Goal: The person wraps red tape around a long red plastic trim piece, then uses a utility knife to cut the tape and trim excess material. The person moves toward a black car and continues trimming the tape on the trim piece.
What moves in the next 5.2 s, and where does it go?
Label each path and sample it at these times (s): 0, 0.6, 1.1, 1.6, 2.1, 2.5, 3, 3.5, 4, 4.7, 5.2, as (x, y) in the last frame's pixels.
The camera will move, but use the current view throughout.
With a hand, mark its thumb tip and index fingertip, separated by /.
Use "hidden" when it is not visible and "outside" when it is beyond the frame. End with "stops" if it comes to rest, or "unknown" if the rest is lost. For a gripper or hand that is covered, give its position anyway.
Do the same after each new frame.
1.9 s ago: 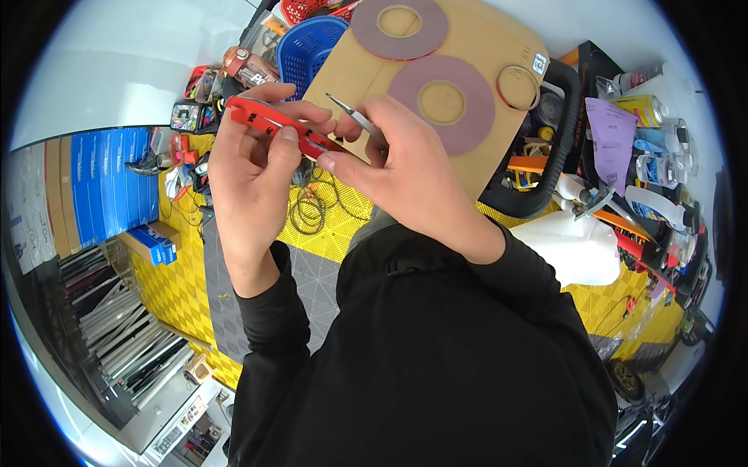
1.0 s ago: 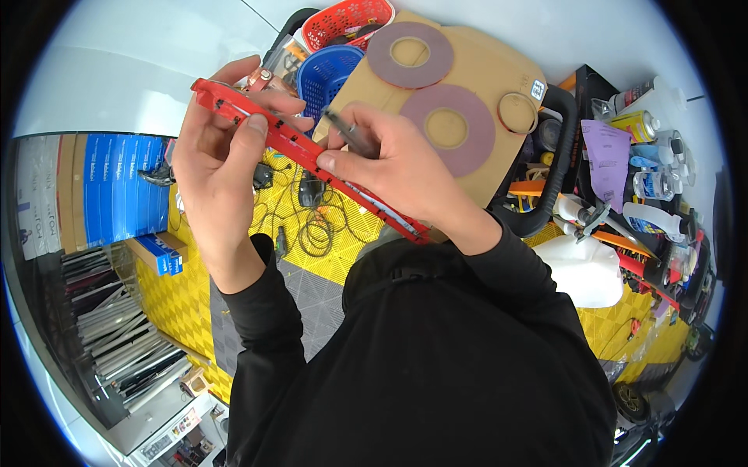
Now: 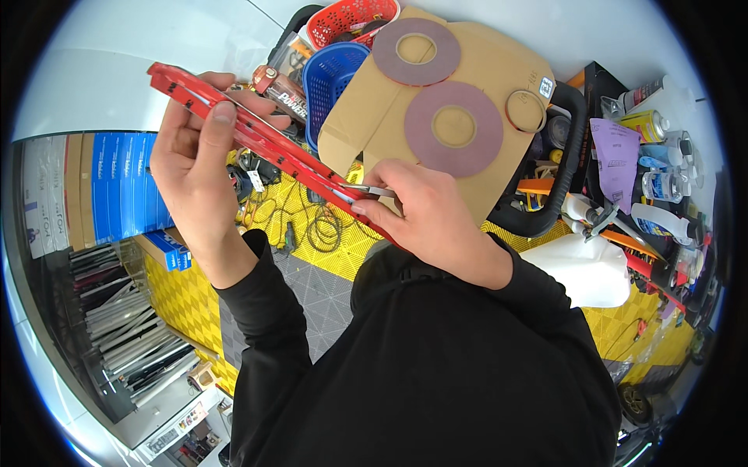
long red plastic trim piece: (280, 153) (269, 172) (259, 177) (248, 173) (247, 187) (246, 191) (245, 173) (263, 168) (275, 163) (308, 162) (321, 157)
black and silver utility knife: (372, 190) (399, 200) (431, 210) (440, 202) (430, 183) (427, 180) (425, 187) (410, 189) (396, 199) (374, 177) (374, 162)
left hand: (221, 103)/(229, 79) (179, 124)/(182, 97) (161, 144)/(161, 118) (150, 160)/(144, 130) (135, 193)/(124, 150) (131, 205)/(116, 160) (151, 148)/(140, 115) (157, 117)/(157, 81) (191, 109)/(197, 74) (235, 101)/(250, 62) (267, 104)/(281, 59)
right hand: (359, 208)/(373, 186) (388, 221)/(395, 199) (411, 223)/(420, 209) (415, 215)/(433, 219) (412, 194)/(431, 195) (409, 193)/(430, 193) (403, 206)/(413, 185) (378, 225)/(378, 190) (366, 225)/(373, 211) (342, 206)/(344, 187) (333, 179)/(335, 164)

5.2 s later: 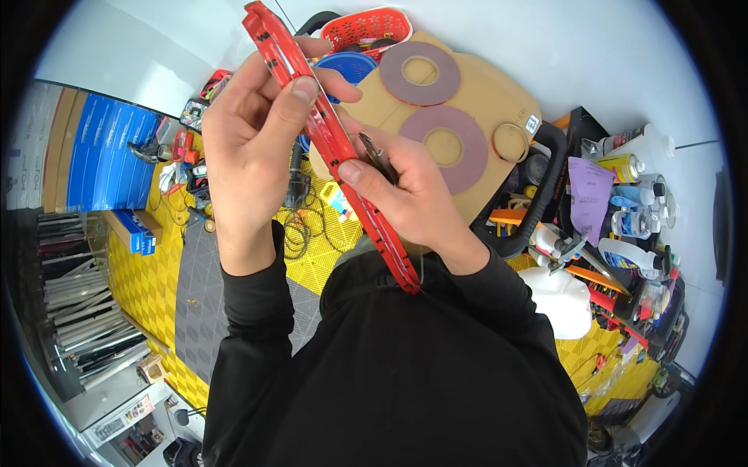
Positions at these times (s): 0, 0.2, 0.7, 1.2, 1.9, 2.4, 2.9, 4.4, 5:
long red plastic trim piece: (335, 142) (340, 142) (350, 144) (351, 141) (319, 141) (372, 111) (346, 101) (343, 246) (359, 247)
black and silver utility knife: (379, 159) (382, 160) (375, 132) (381, 143) (358, 143) (399, 114) (375, 92) (404, 172) (435, 156)
left hand: (305, 80)/(324, 45) (309, 81)/(331, 49) (329, 78)/(345, 49) (340, 107)/(357, 65) (269, 51)/(317, 63) (362, 157)/(382, 152) (371, 144)/(382, 153) (367, 183)/(375, 195) (378, 208)/(392, 213)
right hand: (339, 167)/(340, 155) (346, 160)/(338, 140) (346, 142)/(332, 139) (344, 140)/(342, 143) (340, 160)/(334, 162) (372, 124)/(373, 131) (352, 106)/(353, 114) (382, 181)/(378, 196) (406, 153)/(389, 155)

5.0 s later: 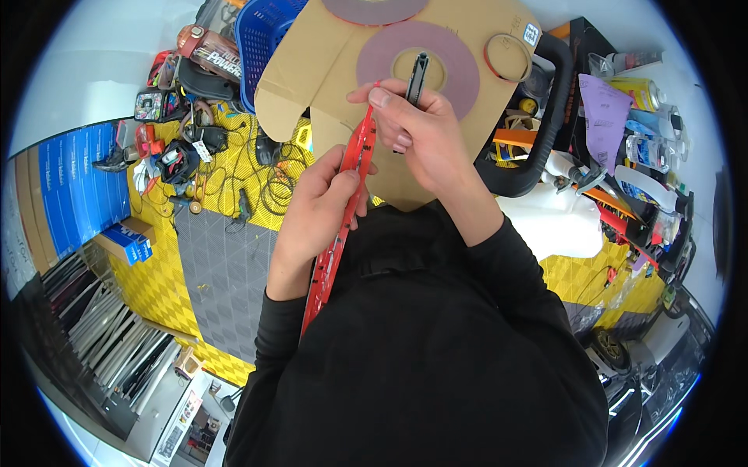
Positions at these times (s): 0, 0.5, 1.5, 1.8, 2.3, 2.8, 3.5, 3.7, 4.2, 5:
black and silver utility knife: (415, 89) (429, 173) (433, 154) (417, 150) (393, 172) (396, 168) (392, 169) (393, 170) (402, 99) (378, 136)
left hand: (353, 169)/(372, 169) (353, 166)/(367, 174) (341, 155)/(350, 177) (339, 152)/(350, 171) (342, 156)/(352, 176) (349, 153)/(354, 175) (348, 152)/(351, 177) (349, 153)/(351, 178) (357, 158)/(362, 179) (347, 151)/(357, 171)
right hand: (374, 93)/(351, 99) (408, 182)/(390, 174) (422, 167)/(413, 162) (430, 172)/(406, 141) (411, 197)/(401, 171) (407, 186)/(407, 174) (419, 194)/(408, 175) (417, 195)/(410, 178) (377, 131)/(382, 131) (375, 137)/(384, 124)

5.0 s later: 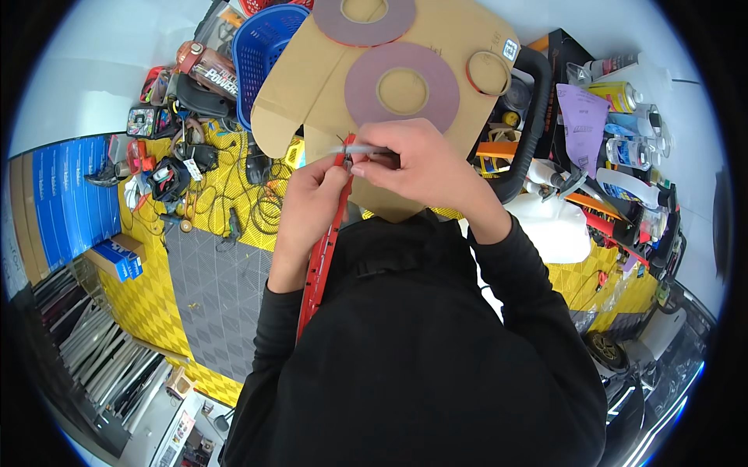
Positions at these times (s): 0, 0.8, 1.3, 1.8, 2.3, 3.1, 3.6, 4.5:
long red plastic trim piece: (325, 242) (305, 121) (323, 66) (320, 60) stops
black and silver utility knife: (368, 151) (462, 59) (466, 57) (427, 83) (433, 77) (436, 155) (437, 150) (416, 120)
short offcut of red tape: hidden (402, 61) (423, 50) (373, 101) (390, 107) (393, 147) (394, 148) hidden
left hand: (339, 166)/(348, 185) (288, 21)/(301, 28) outside (373, 61)/(385, 79) (380, 101)/(388, 88) (382, 145)/(385, 122) (376, 146)/(377, 141) (224, 220)/(230, 219)
right hand: (365, 152)/(374, 140) (421, 79)/(419, 68) (426, 64)/(429, 59) (401, 81)/(400, 68) (416, 98)/(402, 75) (446, 170)/(447, 151) (467, 154)/(469, 137) (416, 155)/(409, 105)

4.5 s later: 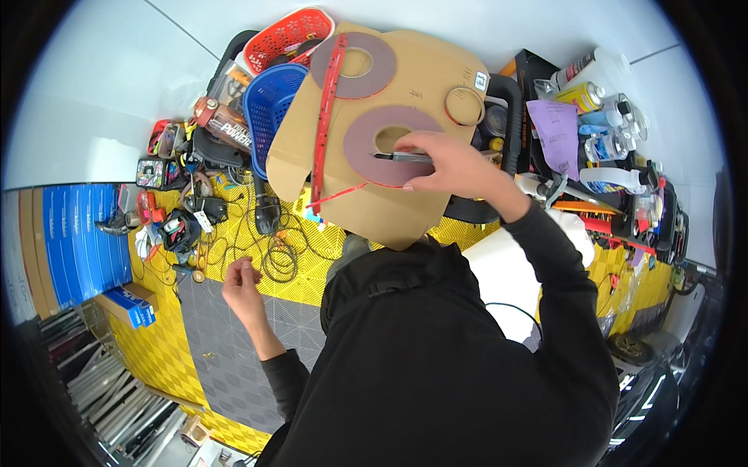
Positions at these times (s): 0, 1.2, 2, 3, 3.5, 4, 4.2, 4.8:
black and silver utility knife: (406, 156) (417, 151) (442, 126) (472, 141) (471, 136) (505, 124) (500, 136) (515, 111)
large roll of red double-sided tape: (394, 144) (409, 235) (404, 216) (409, 212) (409, 209) (424, 201) (422, 202) (434, 198)
left hand: (243, 260)/(249, 260) (309, 251)/(298, 240) (319, 235)/(303, 209) (311, 229)/(302, 205) (310, 228)/(301, 209) (313, 225)/(297, 203) (311, 225)/(297, 201) (322, 215)/(315, 203)
right hand: (410, 186)/(399, 145) (449, 236)/(392, 169) (489, 209)/(403, 149) (511, 213)/(430, 162) (518, 210)/(430, 159) (560, 198)/(450, 146) (552, 202)/(447, 152) (572, 195)/(450, 141)

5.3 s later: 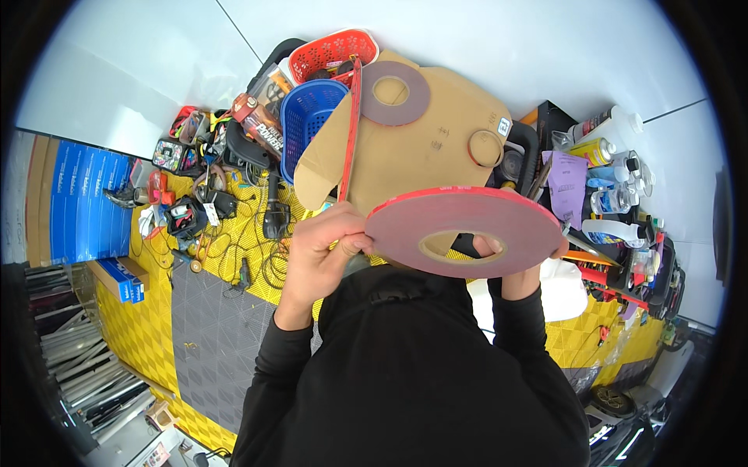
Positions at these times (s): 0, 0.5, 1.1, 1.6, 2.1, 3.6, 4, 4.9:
long red plastic trim piece: (353, 131) (353, 131) (368, 143) (368, 144) (349, 147) outside outside outside
black and silver utility knife: (541, 179) (486, 165) (437, 156) (408, 179) (375, 176) (273, 433) hidden hidden
large roll of red double-sided tape: (463, 236) (456, 228) (437, 154) (437, 154) (437, 154) hidden hidden hidden
left hand: (374, 238)/(372, 236) (361, 240)/(359, 234) (352, 215)/(371, 224) (352, 190)/(372, 206) (359, 220)/(379, 225) (328, 456)/(326, 452) outside/(321, 465) outside
right hand: (534, 244)/(485, 199) (543, 238)/(494, 192) (434, 170)/(432, 172) (399, 185)/(398, 198) (354, 173)/(356, 187) (288, 438)/(281, 435) (304, 403)/(302, 398) (262, 464)/(265, 462)

